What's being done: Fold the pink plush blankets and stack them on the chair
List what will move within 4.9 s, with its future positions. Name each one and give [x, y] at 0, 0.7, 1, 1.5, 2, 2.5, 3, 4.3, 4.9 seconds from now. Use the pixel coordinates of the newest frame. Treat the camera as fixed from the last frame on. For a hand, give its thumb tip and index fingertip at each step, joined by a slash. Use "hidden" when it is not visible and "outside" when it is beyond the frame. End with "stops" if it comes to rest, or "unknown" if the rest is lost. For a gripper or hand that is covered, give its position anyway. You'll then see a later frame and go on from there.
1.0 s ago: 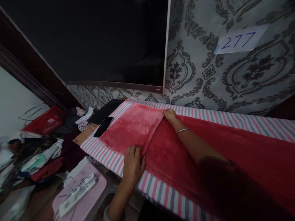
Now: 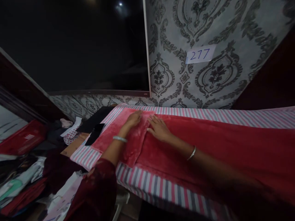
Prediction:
pink plush blanket: [203, 150] [185, 150] [183, 146] [182, 145] [180, 147] [188, 146] [181, 143] [188, 140] [188, 140]
left hand: [140, 117]/[142, 111] [135, 116]/[133, 112] [135, 116]/[133, 112] [130, 113]/[129, 110] [122, 121]/[122, 115] [121, 136]/[122, 128] [190, 178]/[193, 168] [214, 182]/[214, 178] [212, 182]/[215, 178]
right hand: [147, 129]/[147, 119] [138, 131]/[142, 121] [132, 121]/[136, 113] [136, 123]/[142, 116] [129, 128]/[137, 118] [135, 146]/[138, 133] outside outside outside

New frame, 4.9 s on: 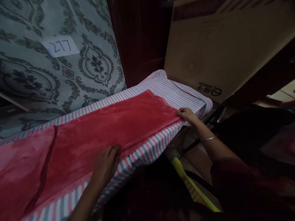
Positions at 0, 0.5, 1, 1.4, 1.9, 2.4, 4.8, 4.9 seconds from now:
pink plush blanket: [90, 138] [91, 142] [94, 139] [99, 140] [104, 127] [124, 119] [107, 139] [103, 138]
left hand: [118, 154]/[120, 149] [109, 163]/[112, 161] [111, 144]/[113, 148] [129, 100]/[131, 101] unknown
right hand: [174, 113]/[180, 114] [176, 113]/[181, 115] [174, 117]/[177, 115] [174, 116]/[178, 118] [175, 116]/[178, 119] [180, 110]/[181, 113] [178, 115]/[180, 111] [175, 115]/[177, 108]

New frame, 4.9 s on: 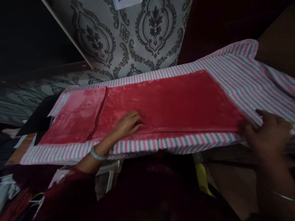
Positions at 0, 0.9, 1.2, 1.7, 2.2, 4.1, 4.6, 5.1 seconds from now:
pink plush blanket: [138, 109] [127, 110] [128, 104] [131, 101] [134, 100] [136, 113] [136, 114] [133, 112]
left hand: [142, 124]/[143, 123] [127, 133]/[130, 132] [139, 130]/[143, 126] [148, 129]/[154, 125] [146, 129]/[158, 125] [107, 136]/[112, 131] [110, 138]/[113, 138] [135, 134]/[140, 133]
right hand: [241, 119]/[251, 111] [174, 130]/[169, 128] [225, 102]/[220, 96] [221, 91]/[221, 91] [229, 96]/[228, 95] unknown

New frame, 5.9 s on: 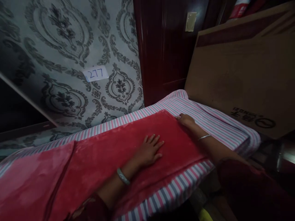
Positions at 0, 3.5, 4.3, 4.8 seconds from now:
pink plush blanket: [113, 163] [83, 189] [76, 192] [74, 189]
left hand: [162, 155]/[165, 143] [98, 146]/[106, 145] [97, 149]/[97, 131] [93, 149]/[92, 136]
right hand: [175, 117]/[179, 117] [110, 161]/[109, 158] [95, 207]/[79, 191] [83, 220]/[66, 206]

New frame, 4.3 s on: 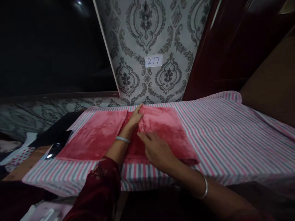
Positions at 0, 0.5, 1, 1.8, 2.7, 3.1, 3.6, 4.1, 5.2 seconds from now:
left hand: [143, 117]/[144, 105] [139, 117]/[138, 108] [141, 121]/[139, 112] [161, 117]/[162, 112] [149, 114]/[145, 111] [136, 112]/[134, 110] [136, 113]/[136, 112] [138, 122]/[133, 115] [112, 144]/[116, 134]
right hand: [147, 147]/[137, 134] [137, 151]/[128, 140] [170, 138]/[166, 125] [162, 126]/[163, 116] [160, 117]/[162, 112] [160, 117]/[162, 113] [160, 117]/[163, 112] [161, 116]/[164, 112] [161, 137]/[161, 128]

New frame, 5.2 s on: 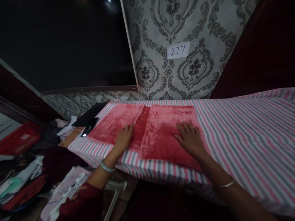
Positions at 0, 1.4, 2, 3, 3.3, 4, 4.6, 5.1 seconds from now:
pink plush blanket: [144, 131] [142, 129] [143, 128] [144, 130] [144, 130] [145, 130] [168, 133] [165, 131]
left hand: [127, 133]/[131, 125] [151, 107]/[150, 103] [161, 111]/[158, 106] [121, 115]/[118, 112] unknown
right hand: [176, 134]/[177, 125] [175, 134]/[177, 124] [176, 133]/[177, 124] [176, 135]/[177, 125] [176, 135]/[177, 125] [175, 134]/[176, 125] [194, 119]/[185, 116] [184, 115]/[185, 102]

